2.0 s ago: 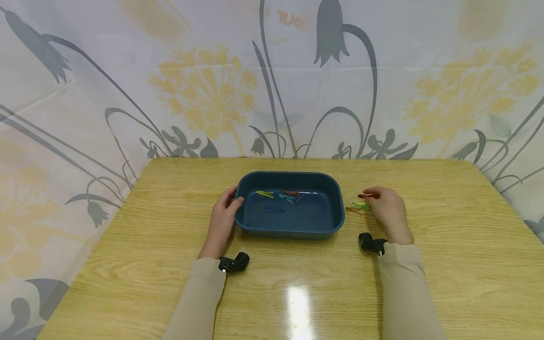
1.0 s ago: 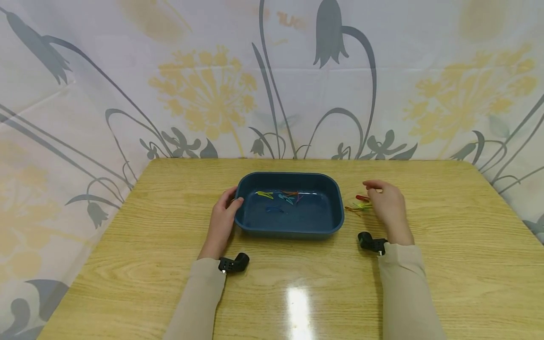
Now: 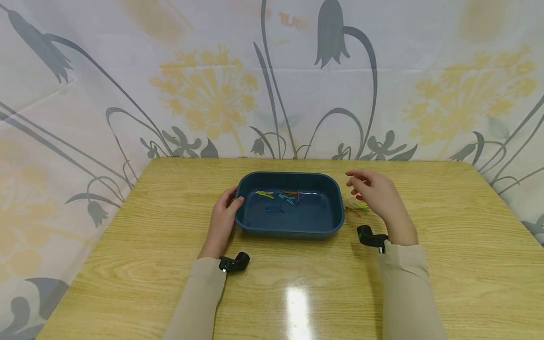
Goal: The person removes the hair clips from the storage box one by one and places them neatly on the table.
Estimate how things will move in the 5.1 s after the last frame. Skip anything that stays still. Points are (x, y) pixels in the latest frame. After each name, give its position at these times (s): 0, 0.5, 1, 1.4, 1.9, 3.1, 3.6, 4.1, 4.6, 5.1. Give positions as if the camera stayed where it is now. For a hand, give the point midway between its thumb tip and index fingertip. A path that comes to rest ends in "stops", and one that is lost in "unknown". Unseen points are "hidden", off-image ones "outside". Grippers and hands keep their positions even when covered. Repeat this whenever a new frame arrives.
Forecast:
blue hair clip: (275, 210) (275, 210) (275, 210) (275, 210) (275, 210) (275, 210) (274, 209) (273, 205) (276, 194) (282, 188)
right hand: (349, 175) (342, 174) (324, 174) (307, 175) (288, 185) (277, 206) (279, 207) (277, 204) (278, 195) (285, 188)

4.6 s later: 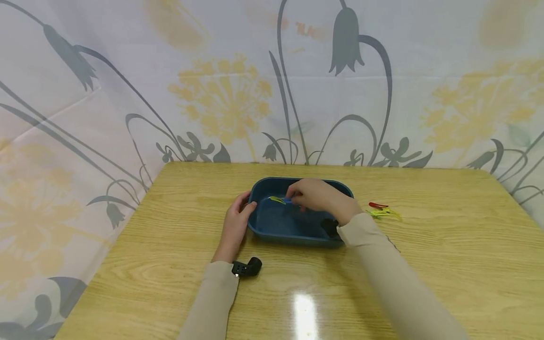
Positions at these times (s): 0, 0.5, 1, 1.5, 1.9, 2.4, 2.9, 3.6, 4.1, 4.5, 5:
blue hair clip: (289, 200) (295, 194) (303, 190) (308, 195) (320, 192) (333, 191) (349, 188) (361, 186) (364, 189) (363, 195) (364, 201)
right hand: (290, 201) (298, 194) (306, 194) (312, 198) (323, 195) (336, 192) (353, 183) (365, 186) (368, 188) (367, 193) (370, 197)

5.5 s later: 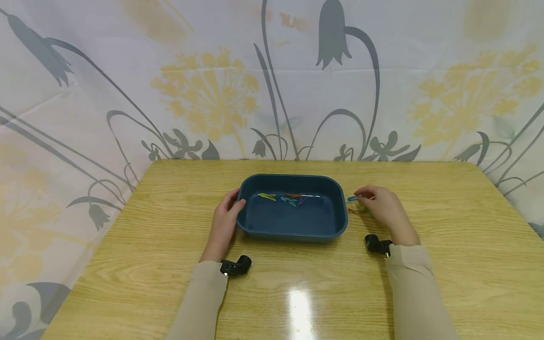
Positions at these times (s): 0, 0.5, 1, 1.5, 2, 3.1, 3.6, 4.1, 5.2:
right hand: (358, 196) (358, 198) (358, 199) (358, 198) (358, 193) (350, 182) (344, 181) (335, 180) (301, 177)

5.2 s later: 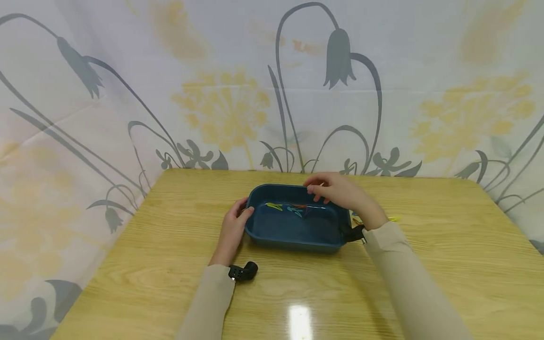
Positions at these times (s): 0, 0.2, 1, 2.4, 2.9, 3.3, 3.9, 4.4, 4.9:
purple hair clip: (306, 211) (306, 211) (306, 211) (307, 208) (306, 207) (304, 206) (304, 204) (307, 204) (316, 200)
right hand: (307, 188) (305, 190) (306, 207) (310, 213) (308, 212) (307, 210) (307, 205) (310, 207) (319, 203)

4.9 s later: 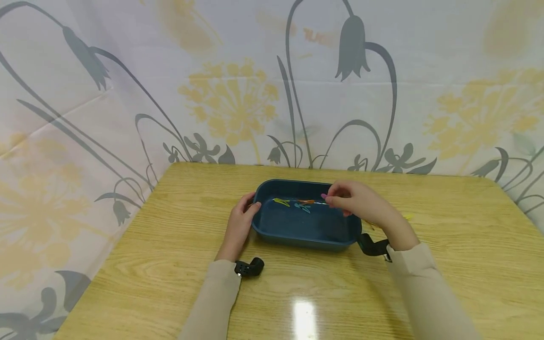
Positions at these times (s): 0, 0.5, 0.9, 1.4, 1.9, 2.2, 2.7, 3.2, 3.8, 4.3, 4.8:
purple hair clip: (325, 196) (335, 198) (345, 194) (358, 194) (372, 196) (378, 204) (384, 209) stops
right hand: (328, 200) (339, 198) (349, 196) (364, 193) (377, 197) (382, 203) (388, 206) stops

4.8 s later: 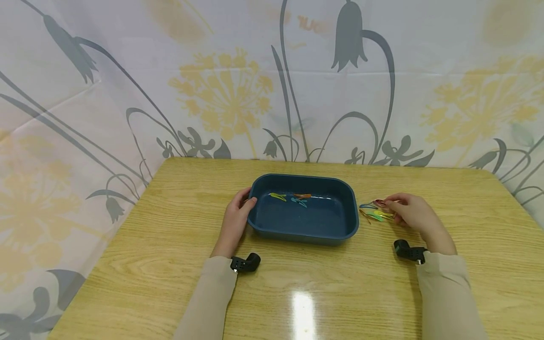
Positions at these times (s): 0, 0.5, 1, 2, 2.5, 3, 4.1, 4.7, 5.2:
right hand: (386, 200) (386, 194) (381, 189) (365, 182) (354, 183) (343, 185) (317, 181) (307, 183) (306, 189)

